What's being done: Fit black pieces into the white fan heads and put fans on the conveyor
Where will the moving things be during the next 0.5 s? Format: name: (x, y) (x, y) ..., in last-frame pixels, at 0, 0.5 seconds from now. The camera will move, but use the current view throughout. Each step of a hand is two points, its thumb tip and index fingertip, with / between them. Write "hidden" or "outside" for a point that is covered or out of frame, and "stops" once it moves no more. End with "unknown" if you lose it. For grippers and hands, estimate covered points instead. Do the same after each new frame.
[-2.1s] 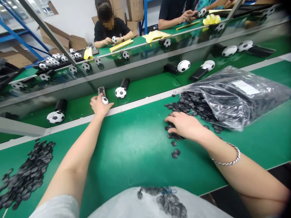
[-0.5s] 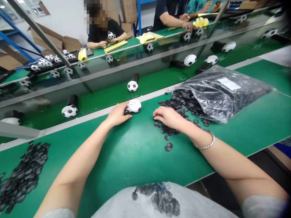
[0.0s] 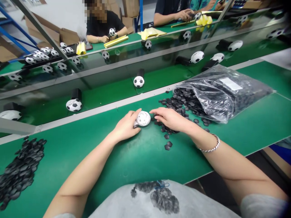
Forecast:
black pentagon piece: (152, 116) (146, 121)
right hand: (156, 116)/(150, 117) (147, 121)/(147, 121)

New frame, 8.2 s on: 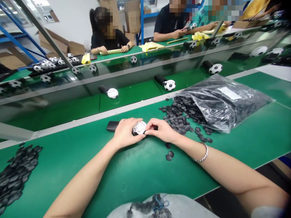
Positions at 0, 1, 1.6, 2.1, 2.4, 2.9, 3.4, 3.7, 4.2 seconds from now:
black pentagon piece: hidden hidden (147, 128) (145, 135) (143, 135) (142, 137) hidden hidden hidden
left hand: (145, 136)/(143, 121) (142, 140)/(144, 124) (141, 142)/(146, 126) (148, 142)/(146, 126) (146, 139)/(148, 129) (143, 140)/(143, 126) (139, 141)/(143, 128) stops
right hand: (145, 133)/(147, 131) (153, 129)/(152, 130) (149, 129)/(145, 130) (147, 135)/(146, 136) (144, 135)/(145, 135) (152, 139)/(152, 134) (161, 139)/(158, 139) (152, 134)/(148, 135) (144, 135)/(142, 136)

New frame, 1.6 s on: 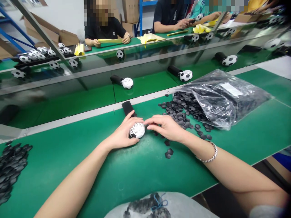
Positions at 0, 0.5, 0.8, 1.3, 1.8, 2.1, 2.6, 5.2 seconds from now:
soccer-ball fan with black handle: (135, 126) (135, 125) (135, 126) (136, 127) (139, 124) (138, 125) (138, 127) (133, 84)
black pentagon piece: (146, 125) (143, 132) (142, 132) (140, 134) hidden hidden hidden hidden
left hand: (139, 140)/(145, 123) (146, 140)/(145, 123) (145, 136)/(146, 126) (141, 138)/(142, 123) (137, 138)/(142, 125) stops
right hand: (148, 127)/(144, 127) (146, 133)/(144, 133) (143, 133)/(143, 132) (151, 137)/(151, 131) (160, 136)/(157, 136) (151, 132)/(147, 132) (143, 133)/(141, 134) (158, 120)/(157, 121)

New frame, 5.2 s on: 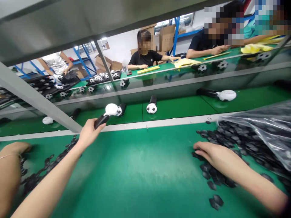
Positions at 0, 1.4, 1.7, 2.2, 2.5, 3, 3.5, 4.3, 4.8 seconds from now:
black pentagon piece: hidden (175, 159) (175, 158) (175, 159) (169, 157) (165, 155) (165, 155) hidden hidden
black pentagon piece: hidden hidden hidden hidden (192, 150) (189, 153) (185, 156) (180, 162) (175, 160)
right hand: (197, 149)/(195, 150) (178, 161)/(179, 162) (179, 160)/(181, 156) (186, 157)/(186, 148) (196, 155)/(196, 153) (187, 153)/(185, 153) (186, 156)/(182, 154) (180, 163)/(183, 155) (194, 143)/(194, 142)

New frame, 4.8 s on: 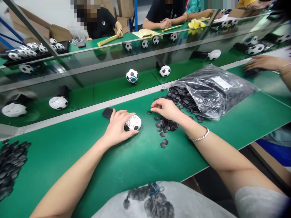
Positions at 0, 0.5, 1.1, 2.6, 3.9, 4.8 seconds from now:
soccer-ball fan with black handle: (131, 122) (130, 122) (117, 116) (120, 124) (128, 118) (122, 121)
black pentagon piece: hidden (142, 116) (135, 118) (135, 129) hidden hidden
left hand: (138, 132)/(135, 115) (134, 133)/(141, 121) (123, 123)/(124, 111) (133, 132)/(136, 119) stops
right hand: (150, 109)/(150, 109) (150, 113)/(148, 114) (135, 120)/(134, 118) (136, 128)/(135, 129) (155, 100)/(154, 101) (134, 126)/(133, 128)

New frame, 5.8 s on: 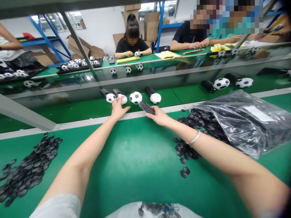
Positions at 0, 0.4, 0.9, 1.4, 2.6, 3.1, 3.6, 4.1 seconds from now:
soccer-ball fan with black handle: (140, 101) (141, 93) (155, 96) stops
soccer-ball fan with black handle: (121, 97) (129, 100) (145, 145) (147, 143) (154, 137) stops
black pentagon piece: hidden hidden hidden hidden (165, 141) (163, 139) (156, 142) (156, 142)
left hand: (129, 107)/(124, 96) (132, 105)/(131, 96) (149, 160)/(150, 136) (156, 153)/(144, 134) (154, 145)/(152, 126) (153, 145)/(151, 126) (156, 144)/(152, 127) (154, 144)/(153, 128)
right hand: (146, 114)/(150, 109) (147, 108)/(147, 98) (180, 121)/(178, 119) (177, 123)/(176, 122) (168, 139)/(164, 139) (165, 139)/(163, 140) (157, 142)/(159, 141) (159, 140)/(162, 135)

